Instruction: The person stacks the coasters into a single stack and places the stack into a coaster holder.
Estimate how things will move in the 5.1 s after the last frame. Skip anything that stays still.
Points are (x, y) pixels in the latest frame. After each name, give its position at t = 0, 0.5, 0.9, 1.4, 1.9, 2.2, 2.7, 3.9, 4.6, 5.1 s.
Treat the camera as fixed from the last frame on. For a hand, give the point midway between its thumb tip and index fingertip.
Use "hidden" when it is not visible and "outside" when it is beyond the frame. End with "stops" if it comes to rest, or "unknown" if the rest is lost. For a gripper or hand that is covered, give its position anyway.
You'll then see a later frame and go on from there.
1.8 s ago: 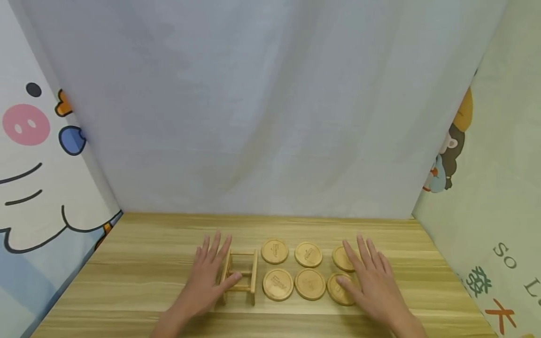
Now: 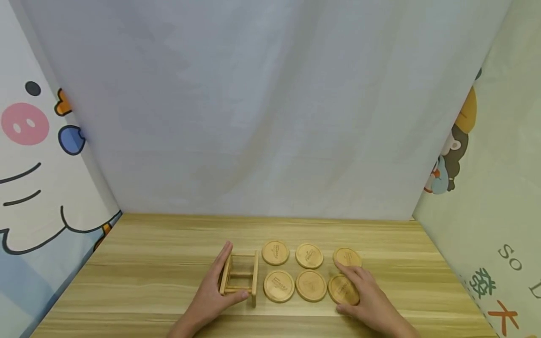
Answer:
round wooden coaster: (344, 290) (344, 290) (343, 290) (340, 287) (327, 282) (321, 282) (315, 282) stops
right hand: (327, 277) (327, 280) (327, 279) (323, 275) (310, 272) (305, 271) (300, 271) (297, 272) stops

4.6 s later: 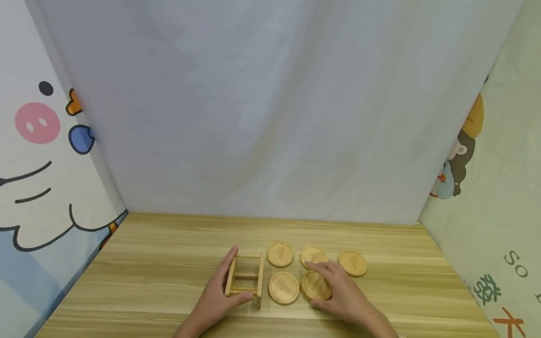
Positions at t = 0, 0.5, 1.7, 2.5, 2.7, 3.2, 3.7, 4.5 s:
right hand: (302, 275) (301, 276) (281, 277) (272, 279) stops

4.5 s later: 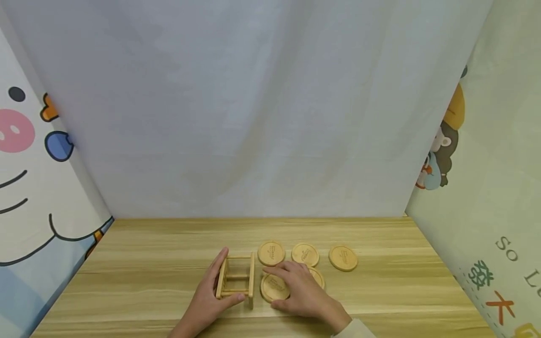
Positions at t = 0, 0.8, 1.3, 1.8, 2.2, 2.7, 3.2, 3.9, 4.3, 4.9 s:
round wooden coaster: (276, 287) (276, 286) (280, 284) (289, 283) (295, 282) (300, 282) (305, 281) stops
right hand: (264, 278) (265, 276) (269, 275) (277, 274) (282, 273) (287, 272) (292, 271) stops

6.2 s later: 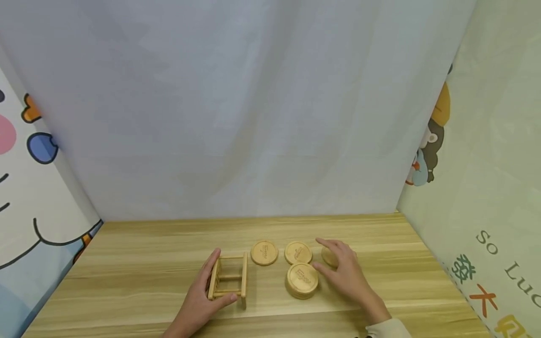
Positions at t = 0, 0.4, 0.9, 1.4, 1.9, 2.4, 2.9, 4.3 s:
round wooden coaster: (336, 255) (336, 255) (336, 255) (336, 256) (335, 258) (335, 260) (334, 261) (322, 260)
right hand: (308, 247) (310, 245) (315, 245) (319, 246) (321, 247) (321, 251) (319, 254) (306, 251)

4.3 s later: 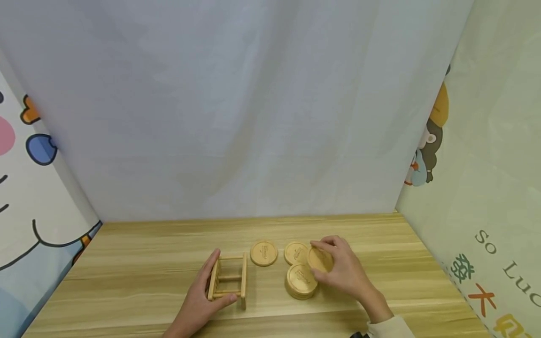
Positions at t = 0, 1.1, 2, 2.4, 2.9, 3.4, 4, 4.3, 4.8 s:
round wooden coaster: (321, 260) (313, 267) (304, 282) (303, 284) (302, 283) (304, 277) stops
left hand: (227, 262) (228, 263) (224, 275) (224, 275) (224, 275) (228, 264) stops
right hand: (306, 251) (298, 259) (291, 275) (289, 277) (288, 279) (290, 272) (292, 263) (296, 253) (297, 240)

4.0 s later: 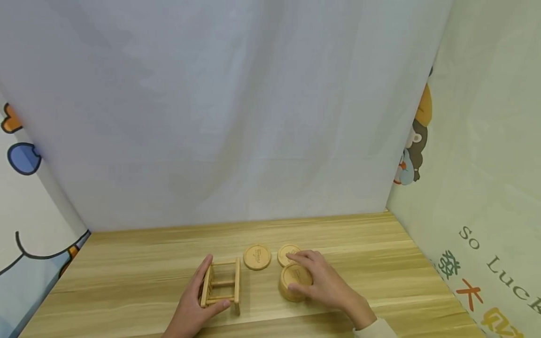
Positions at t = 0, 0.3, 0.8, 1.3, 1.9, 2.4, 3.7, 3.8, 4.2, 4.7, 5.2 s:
round wooden coaster: (291, 256) (291, 256) (291, 256) (291, 256) (291, 256) (291, 256) (291, 253) (291, 253) (292, 253) (293, 249) (298, 245)
right hand: (283, 265) (286, 254) (288, 242) (285, 236) (281, 239) (278, 244) (279, 247) (279, 247) (280, 247) (281, 243) (286, 238)

